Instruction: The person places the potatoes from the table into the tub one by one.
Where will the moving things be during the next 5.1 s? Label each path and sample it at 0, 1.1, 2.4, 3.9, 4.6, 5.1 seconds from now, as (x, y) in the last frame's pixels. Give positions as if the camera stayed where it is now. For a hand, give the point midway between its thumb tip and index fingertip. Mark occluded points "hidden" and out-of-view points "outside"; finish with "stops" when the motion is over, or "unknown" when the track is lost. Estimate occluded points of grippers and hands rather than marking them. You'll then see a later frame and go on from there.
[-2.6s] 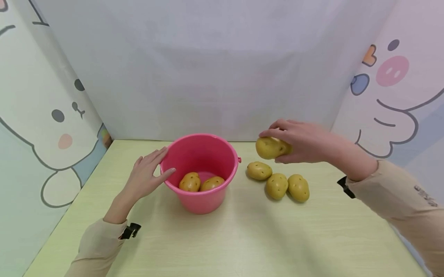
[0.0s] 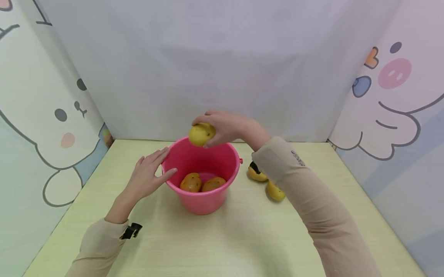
yellow potato: (203, 135) (197, 145) (207, 175) stops
right hand: (198, 138) (190, 148) (212, 141) (248, 160) (252, 169) (255, 171)

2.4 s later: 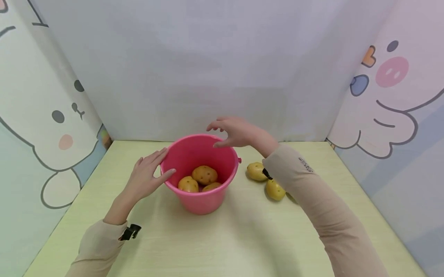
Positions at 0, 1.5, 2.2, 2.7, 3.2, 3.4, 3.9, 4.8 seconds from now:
right hand: (210, 141) (246, 159) (250, 169) stops

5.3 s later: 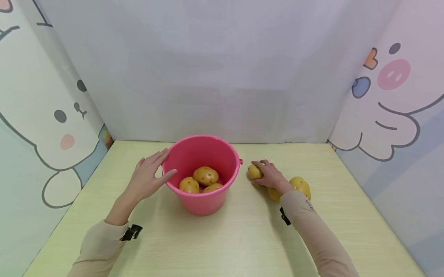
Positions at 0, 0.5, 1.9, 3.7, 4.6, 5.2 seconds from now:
yellow potato: (256, 172) (256, 172) (263, 175) (280, 183) (284, 167) (278, 155)
right hand: (253, 174) (254, 174) (259, 176) (277, 186) (281, 171) (274, 158)

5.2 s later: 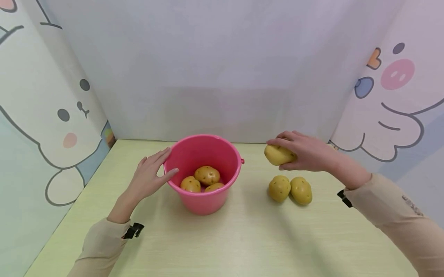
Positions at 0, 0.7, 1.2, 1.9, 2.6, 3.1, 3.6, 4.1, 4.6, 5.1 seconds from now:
yellow potato: (280, 155) (256, 145) (239, 141) (218, 131) (199, 131) (193, 137) (190, 143) (200, 178) stops
right hand: (275, 158) (251, 149) (235, 145) (215, 135) (196, 136) (191, 141) (189, 147) (190, 147) (195, 141) (202, 142)

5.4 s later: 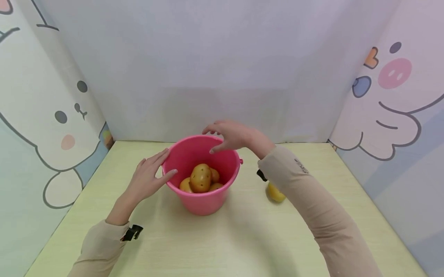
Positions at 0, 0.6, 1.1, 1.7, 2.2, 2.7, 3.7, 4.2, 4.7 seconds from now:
right hand: (207, 145) (217, 151) (228, 152) (241, 155) (256, 162) (265, 172) (274, 189) (273, 192) (271, 196)

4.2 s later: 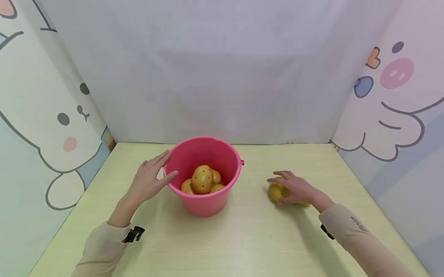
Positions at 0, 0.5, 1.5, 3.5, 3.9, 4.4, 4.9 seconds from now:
yellow potato: (279, 191) (279, 192) (277, 192) (284, 182) (284, 179) (287, 170) (286, 159)
right hand: (275, 193) (273, 197) (271, 197) (278, 185) (279, 182) (282, 173) (281, 161)

